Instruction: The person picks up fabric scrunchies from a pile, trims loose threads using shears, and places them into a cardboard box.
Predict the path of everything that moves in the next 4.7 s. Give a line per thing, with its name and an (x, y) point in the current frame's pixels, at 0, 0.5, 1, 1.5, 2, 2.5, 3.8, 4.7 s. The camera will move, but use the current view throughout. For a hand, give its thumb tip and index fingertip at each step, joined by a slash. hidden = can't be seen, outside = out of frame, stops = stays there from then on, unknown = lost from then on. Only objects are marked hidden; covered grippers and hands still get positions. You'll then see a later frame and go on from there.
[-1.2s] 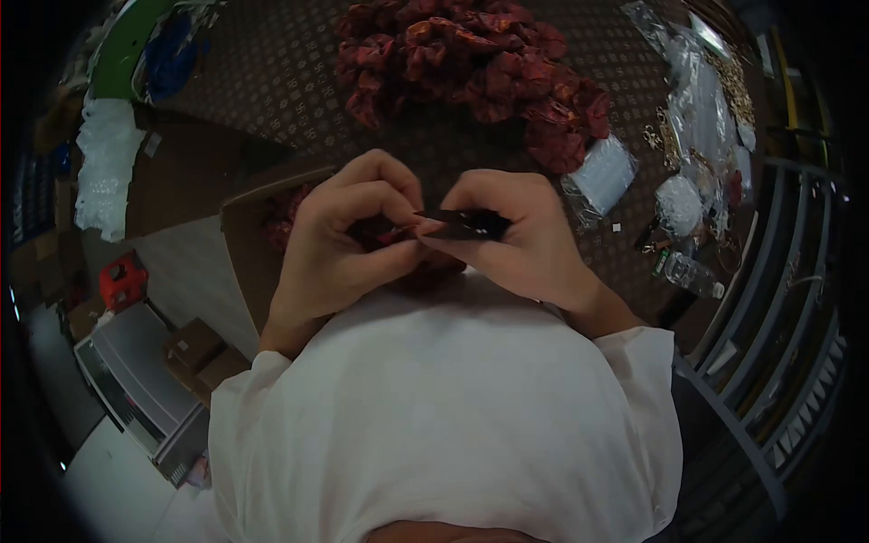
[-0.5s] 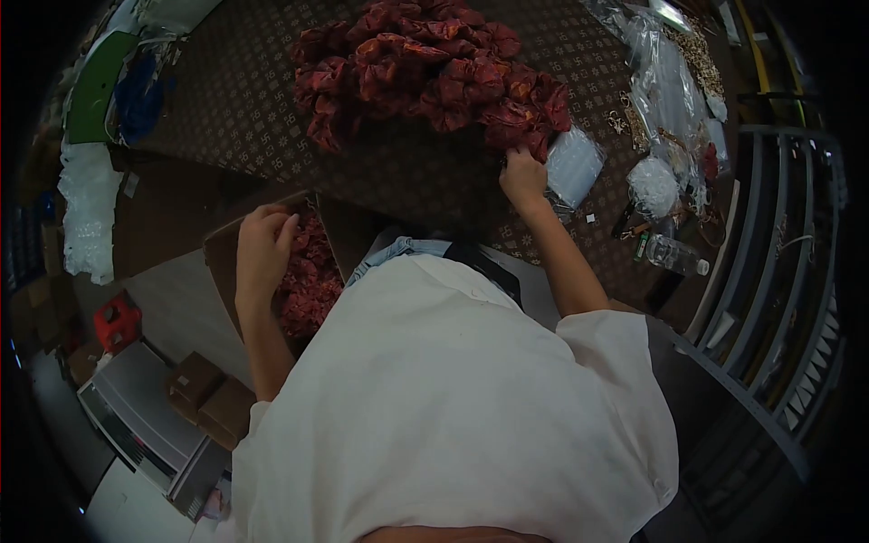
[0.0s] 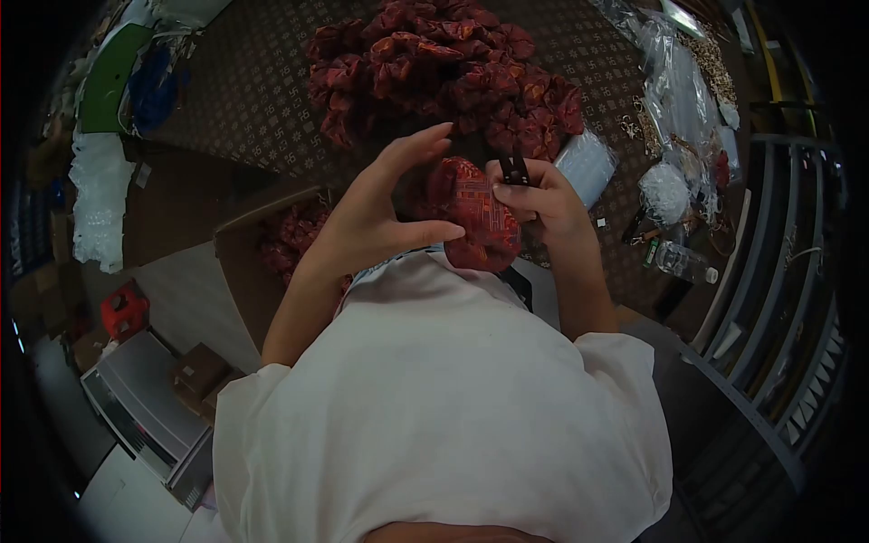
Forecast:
black thread shears: (515, 171) (504, 178) (456, 210) (427, 220) (420, 215) (488, 206) (533, 151) (424, 212)
red patterned fabric scrunchie: (470, 213) (424, 222) (394, 227) (380, 236) (373, 231) (393, 235) (401, 228) (393, 231)
left hand: (446, 205)/(444, 139) (417, 225)/(417, 194) (404, 234)/(406, 215) (401, 246)/(401, 227) (400, 240)/(400, 220) (403, 239)/(404, 225) (407, 242)/(408, 218) (396, 242)/(399, 217)
right hand: (503, 186)/(493, 184) (472, 194)/(472, 188) (460, 231)/(455, 171) (438, 245)/(420, 192) (435, 238)/(419, 188) (440, 224)/(440, 202) (471, 176)/(481, 175) (443, 232)/(422, 189)

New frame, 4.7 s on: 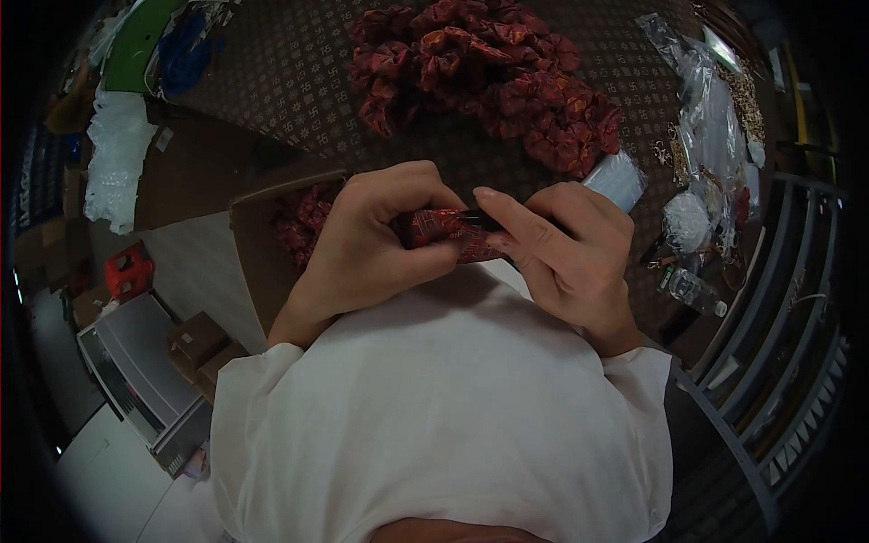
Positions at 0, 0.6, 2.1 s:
black thread shears: (485, 220) (564, 209) (539, 189)
left hand: (450, 245)/(456, 221) (450, 248)/(460, 228) (373, 241)/(370, 226)
right hand: (498, 241)/(489, 198) (522, 214)/(527, 161) (517, 188)/(522, 183)

